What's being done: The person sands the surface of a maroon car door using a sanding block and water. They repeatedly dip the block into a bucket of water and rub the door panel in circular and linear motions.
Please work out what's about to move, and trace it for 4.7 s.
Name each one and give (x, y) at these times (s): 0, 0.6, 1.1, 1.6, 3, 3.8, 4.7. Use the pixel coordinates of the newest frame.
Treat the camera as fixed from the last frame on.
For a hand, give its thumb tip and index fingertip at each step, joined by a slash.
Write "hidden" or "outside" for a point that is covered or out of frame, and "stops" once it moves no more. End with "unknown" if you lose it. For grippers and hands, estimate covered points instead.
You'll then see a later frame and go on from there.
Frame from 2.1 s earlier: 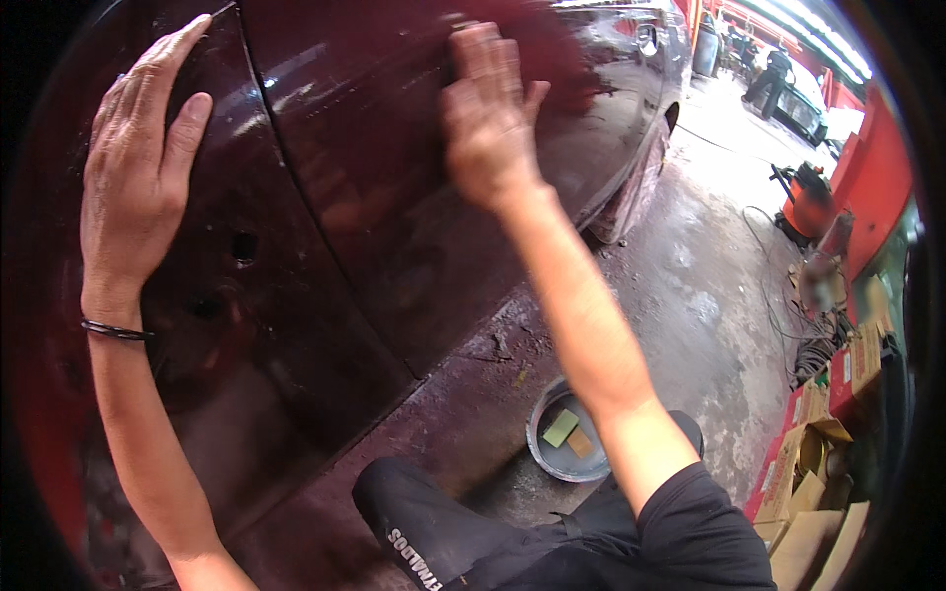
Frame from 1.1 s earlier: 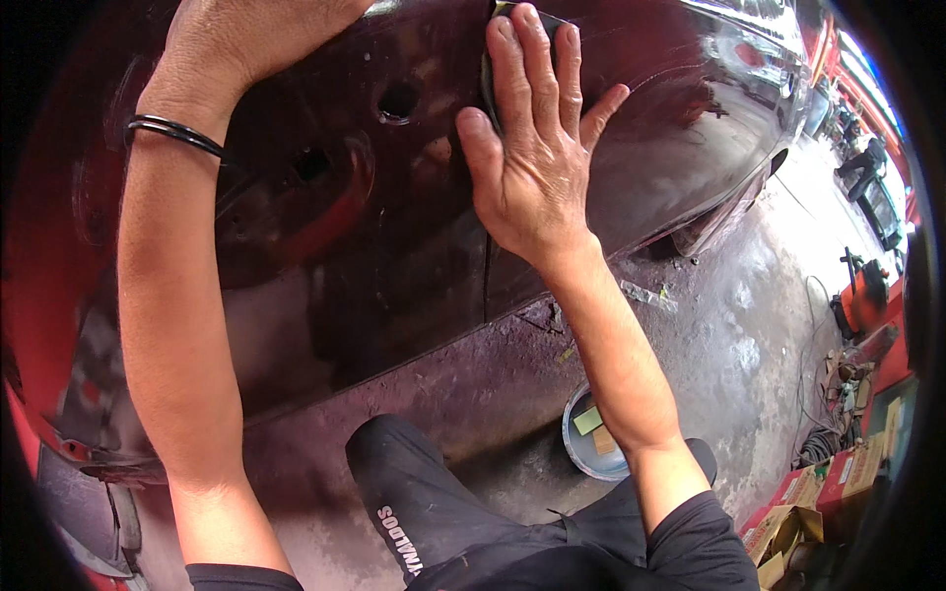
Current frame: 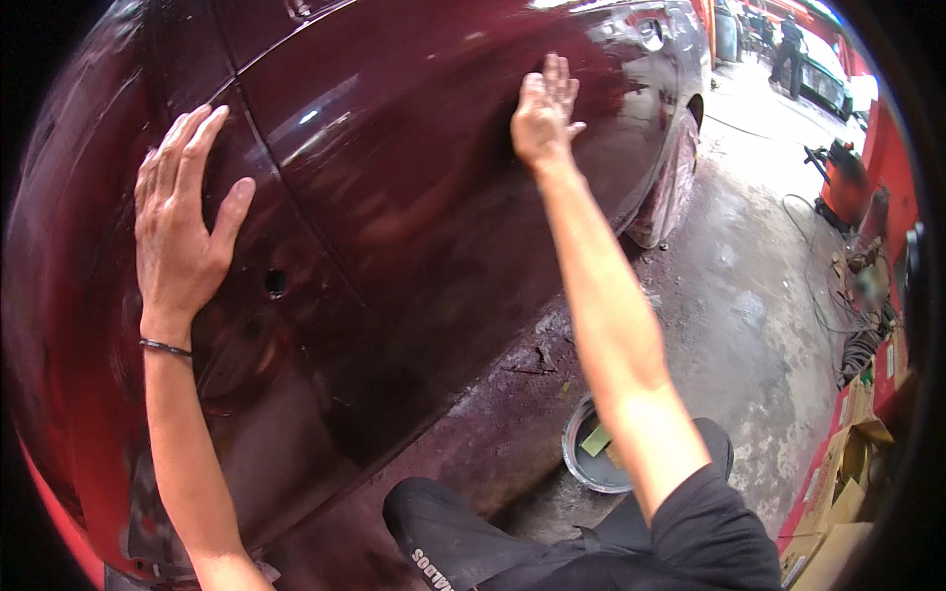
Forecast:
sanding block wrapped in sandpaper: (544, 86) (461, 89) (487, 122) (455, 186) (426, 327) (424, 314) (360, 296)
right hand: (522, 80)/(540, 53) (430, 126)/(457, 75) (464, 154)/(487, 106) (451, 215)/(469, 164) (414, 356)/(406, 309) (404, 338)/(401, 286) (381, 358)/(364, 292)

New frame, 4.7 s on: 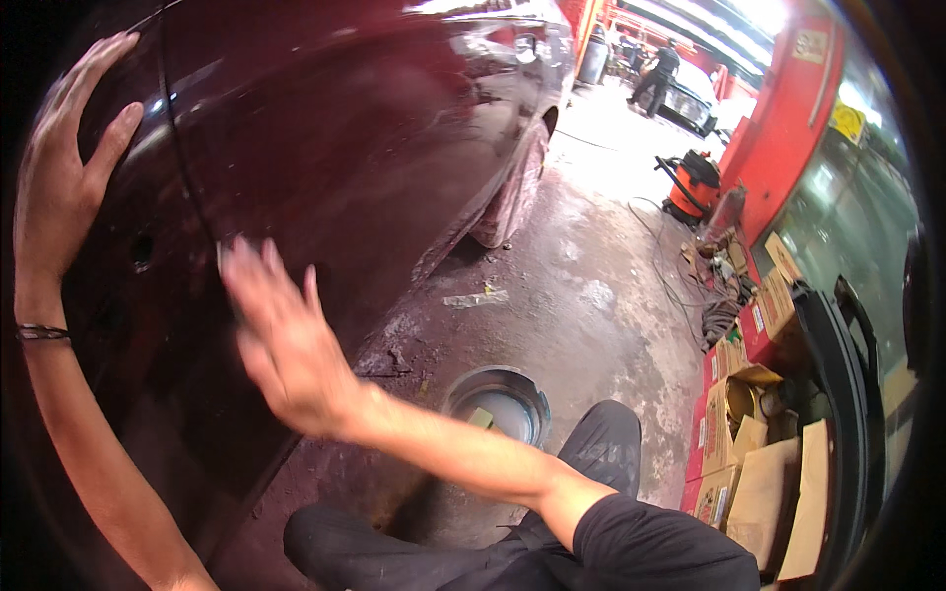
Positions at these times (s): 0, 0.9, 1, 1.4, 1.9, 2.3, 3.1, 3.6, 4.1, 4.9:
sanding block wrapped in sandpaper: (248, 275) (381, 280) (392, 280) (427, 282) (340, 98) (325, 131) (312, 253) (267, 272) (383, 174) (375, 210)
gray plastic bucket: (497, 415) (496, 433) (503, 442) (468, 459) stops
left hand: (135, 108)/(145, 55) (442, 452)/(423, 421) (444, 464)/(424, 432) (419, 469)/(399, 448) (423, 459)/(412, 454) (421, 471)/(410, 467) (399, 481)/(387, 466) (184, 321)/(196, 284) (176, 337)/(193, 286) (176, 337)/(187, 285)
right hand: (269, 344)/(252, 270) (477, 453)/(477, 438) (484, 457)/(485, 452) (411, 294)/(411, 277) (316, 135)/(341, 78) (325, 170)/(340, 116) (283, 283)/(297, 228) (250, 319)/(247, 259) (344, 198)/(372, 156) (348, 241)/(376, 202)

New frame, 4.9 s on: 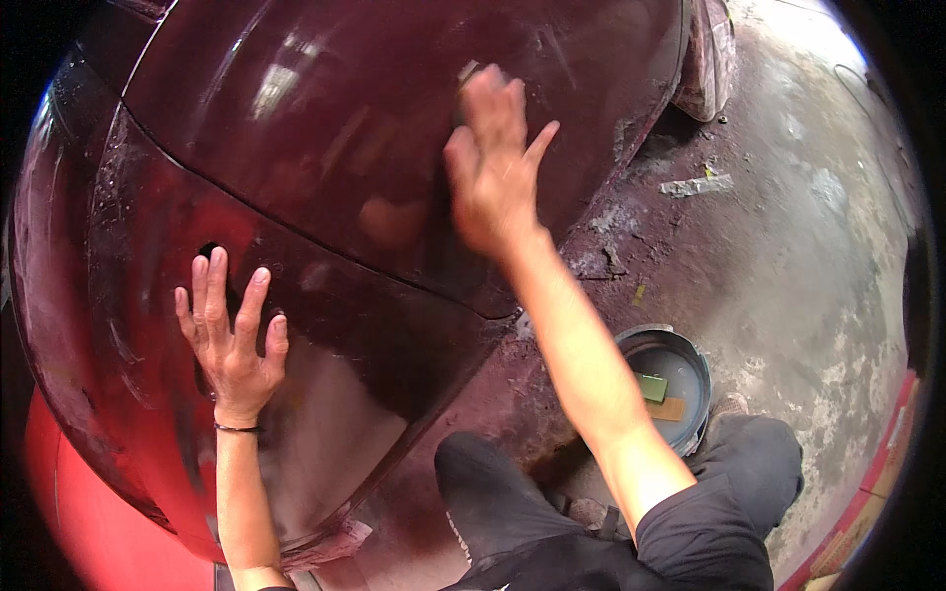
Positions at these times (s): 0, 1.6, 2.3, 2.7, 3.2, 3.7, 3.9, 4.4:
sanding block wrapped in sandpaper: (482, 95) (378, 253) (533, 128) (544, 149) (540, 138) (525, 147) (481, 277) (475, 297)
right hand: (460, 141)/(479, 85) (360, 297)/(348, 232) (504, 151)/(528, 107) (519, 164)/(549, 127) (525, 130)/(552, 94) (501, 157)/(528, 112) (452, 311)/(467, 265) (455, 325)/(450, 285)

